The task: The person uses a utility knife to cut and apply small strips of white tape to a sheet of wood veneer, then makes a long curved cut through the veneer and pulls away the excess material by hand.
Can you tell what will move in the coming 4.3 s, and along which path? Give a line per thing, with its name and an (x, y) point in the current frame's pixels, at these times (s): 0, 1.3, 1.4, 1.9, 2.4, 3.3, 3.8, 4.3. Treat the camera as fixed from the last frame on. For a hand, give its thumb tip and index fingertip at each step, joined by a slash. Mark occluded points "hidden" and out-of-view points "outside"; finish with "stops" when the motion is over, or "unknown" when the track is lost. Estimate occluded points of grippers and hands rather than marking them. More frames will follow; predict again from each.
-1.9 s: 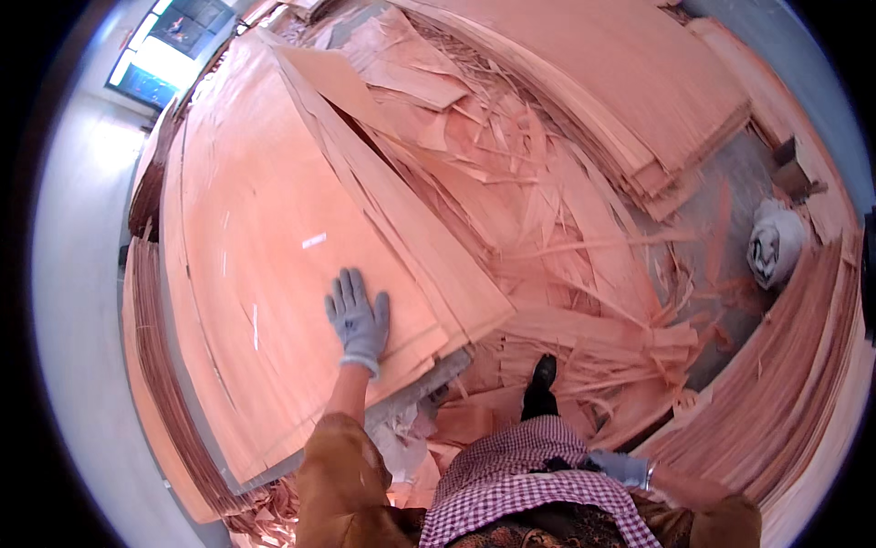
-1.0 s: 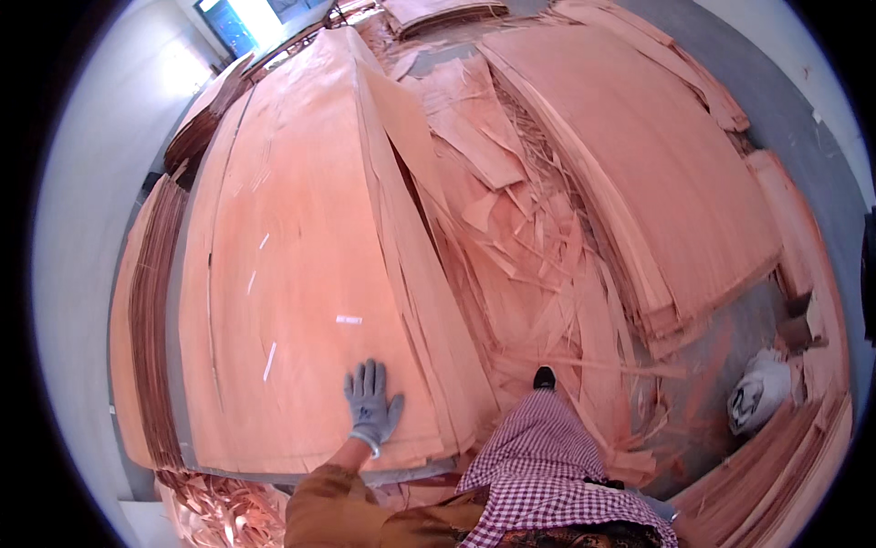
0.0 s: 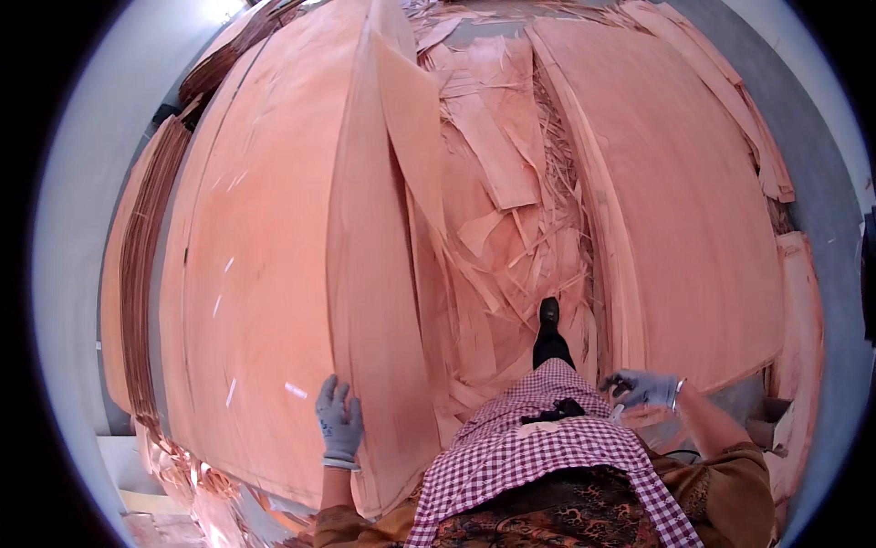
black utility knife: (608, 384) (512, 222) (511, 218) (483, 202) (570, 178) (685, 271) (684, 281) (681, 293)
long wood veneer strip: (493, 144) (493, 144) (489, 152) (475, 111) (502, 82) (547, 136) (493, 136) (546, 149)
right hand: (616, 407)/(605, 391) (508, 213)/(506, 212) (507, 207)/(507, 205) (476, 196)/(476, 196) (558, 174)/(560, 171) (667, 267)/(666, 269) (654, 273)/(654, 276) (670, 278)/(673, 285)

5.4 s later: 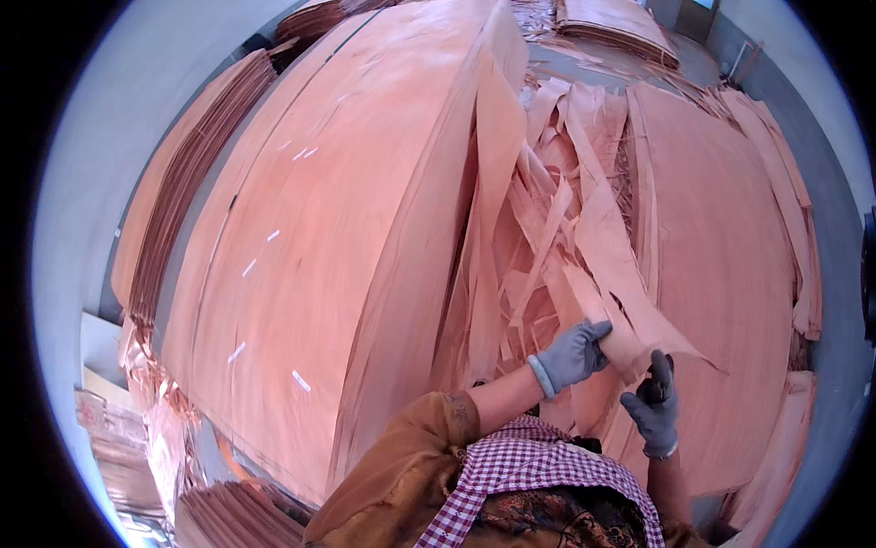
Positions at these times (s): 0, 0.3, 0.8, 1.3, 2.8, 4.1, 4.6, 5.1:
black utility knife: (657, 384) (670, 352) (602, 398) (654, 367) hidden (621, 220) (597, 298) (571, 186)
long wood veneer strip: (605, 244) (627, 247) (640, 261) (637, 289) (828, 189) (366, 145) (399, 177) (465, 156)
left hand: (606, 323)/(621, 325) (618, 318)/(635, 318) (588, 260)/(603, 248) (618, 378)/(626, 335) (592, 304)/(570, 243) (192, 238)/(200, 220) (280, 251)/(281, 258) (361, 184)/(347, 178)
right hand: (626, 399)/(652, 359) (635, 362)/(676, 323) (607, 398)/(603, 371) (651, 345)/(643, 339) unknown

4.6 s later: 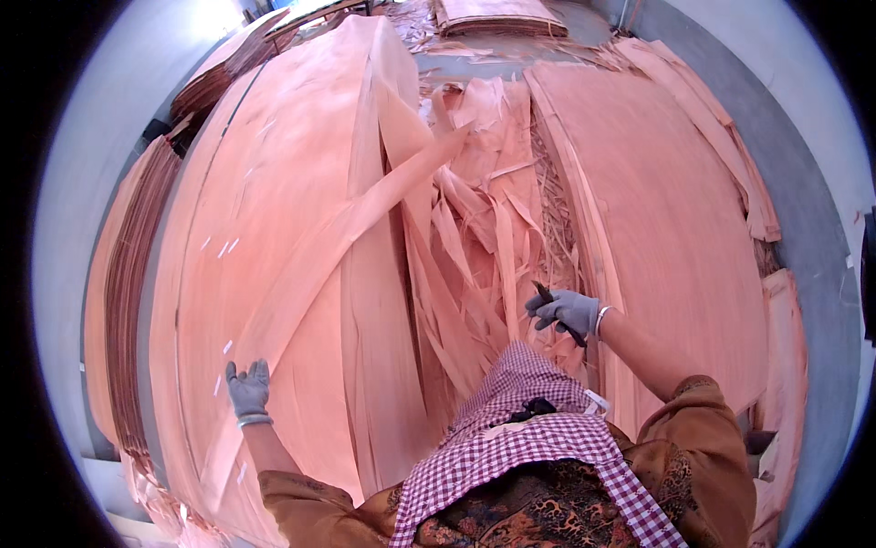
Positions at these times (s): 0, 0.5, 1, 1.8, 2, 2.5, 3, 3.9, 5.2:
black utility knife: (558, 312) (495, 200) (527, 203) (510, 136) (497, 155) (486, 166) (478, 183) (451, 71) (477, 24)
long wood veneer strip: (322, 249) (380, 207) (404, 222) (445, 152) (451, 127) (459, 153) (455, 147) (425, 75) (312, 107)
left hand: (236, 366)/(239, 369) (287, 279)/(271, 276) (317, 290)/(292, 291) (388, 173)/(371, 170) (452, 135)/(440, 131) (450, 156)/(447, 157) (445, 144)/(443, 148) (421, 81)/(418, 82) (353, 113)/(338, 121)
right hand: (537, 314)/(528, 311) (483, 200)/(487, 204) (509, 198)/(508, 206) (508, 140)/(505, 142) (496, 157)/(494, 160) (480, 167)/(478, 168) (482, 183)/(480, 186) (444, 68)/(438, 74) (477, 24)/(474, 30)

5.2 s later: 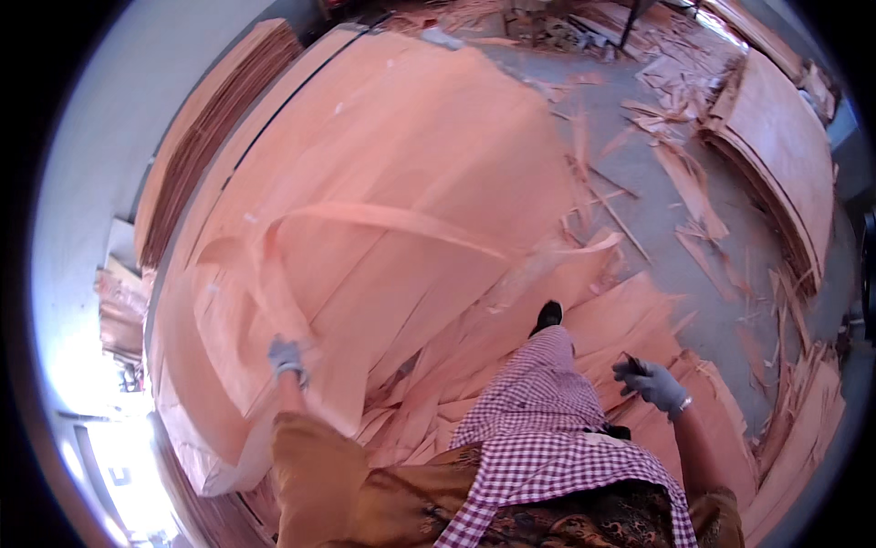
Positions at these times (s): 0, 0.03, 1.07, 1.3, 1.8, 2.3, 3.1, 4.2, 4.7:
black utility knife: (637, 369) (638, 356) (547, 57) (487, 66) (489, 45) (454, 33) (457, 59) (441, 35) (497, 22)
long wood veneer strip: (271, 274) (264, 277) (300, 86) (314, 97) (274, 95) (319, 107) (375, 126) (376, 60) (361, 15)
left hand: (295, 341)/(278, 336) (281, 338)/(269, 335) outside outside/(265, 5) outside/(282, 3) (381, 14)/(376, 25) (483, 195)/(486, 203) (475, 87)/(471, 104) (405, 56)/(396, 60)
right hand: (627, 379)/(618, 369) (630, 369)/(620, 359) (554, 64)/(535, 66) (493, 71)/(480, 79) (499, 45)/(493, 55) (467, 34)/(463, 40) (458, 60)/(453, 63) (448, 39)/(442, 44) (501, 19)/(513, 36)

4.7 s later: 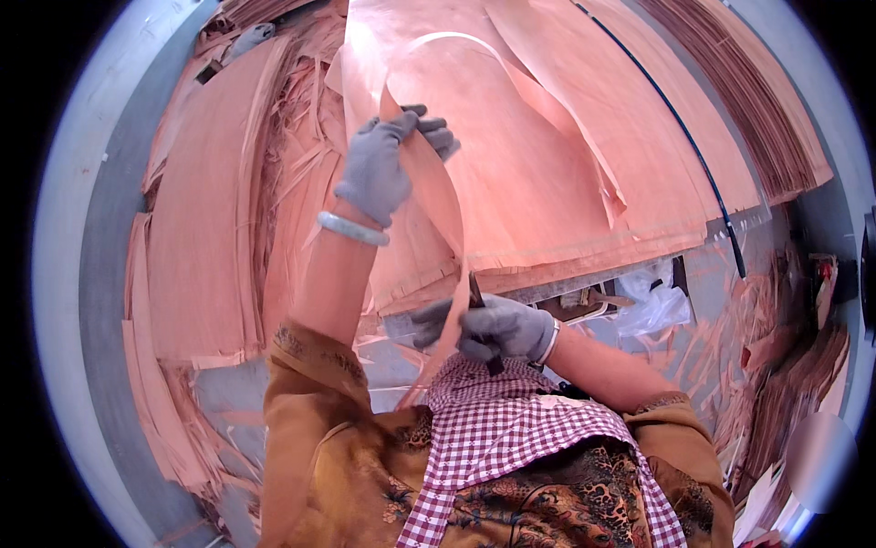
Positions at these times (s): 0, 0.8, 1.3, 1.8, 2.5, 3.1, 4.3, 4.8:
black utility knife: (483, 322) (688, 330) (745, 385) (770, 323) (779, 251) (774, 188) (727, 89) (704, 63)
long wood veneer strip: (472, 44) (595, 80) (642, 84) (625, 80) (774, 83) (770, 83) (711, 36) (720, 59)
left hand: (408, 118)/(424, 113) (584, 66)/(592, 22) (643, 156)/(617, 164) (615, 123)/(605, 129) (752, 162)/(740, 143) (763, 195)/(751, 192) (714, 105)/(708, 90) (714, 105)/(706, 94)
right hand: (466, 323)/(434, 322) (680, 330)/(667, 324) (743, 375)/(735, 371) (767, 318)/(759, 317) (778, 251)/(771, 252) (777, 191)/(768, 192) (729, 92)/(724, 95) (704, 65)/(701, 69)

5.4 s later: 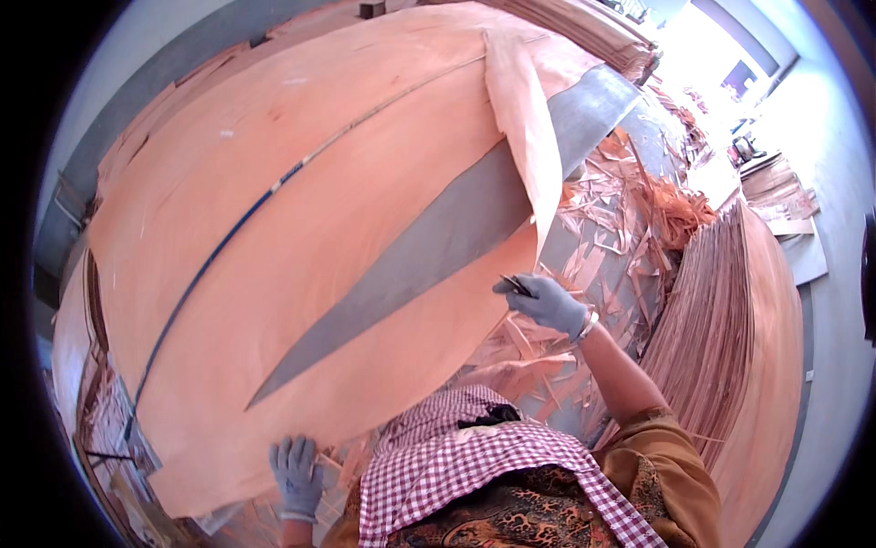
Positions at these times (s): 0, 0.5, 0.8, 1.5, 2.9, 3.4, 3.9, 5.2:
black utility knife: (520, 288) (553, 171) (565, 121) (548, 208) (144, 253) (382, 234) hidden (576, 90)
long wood veneer strip: (500, 281) (536, 216) (550, 180) (535, 158) (81, 354) (221, 273) (385, 243) (513, 139)
left hand: (317, 468)/(309, 447) (324, 451)/(309, 431) (289, 448)/(278, 434) (185, 388)/(168, 383) outside (330, 217)/(304, 217) (314, 331)/(306, 324) (221, 357)/(200, 361)
right hand: (509, 298)/(502, 291) (522, 169)/(521, 137) (558, 130)/(558, 111) (542, 188)/(540, 186) (96, 243)/(99, 253) (387, 273)/(349, 220) (575, 93)/(559, 81) (575, 98)/(567, 98)

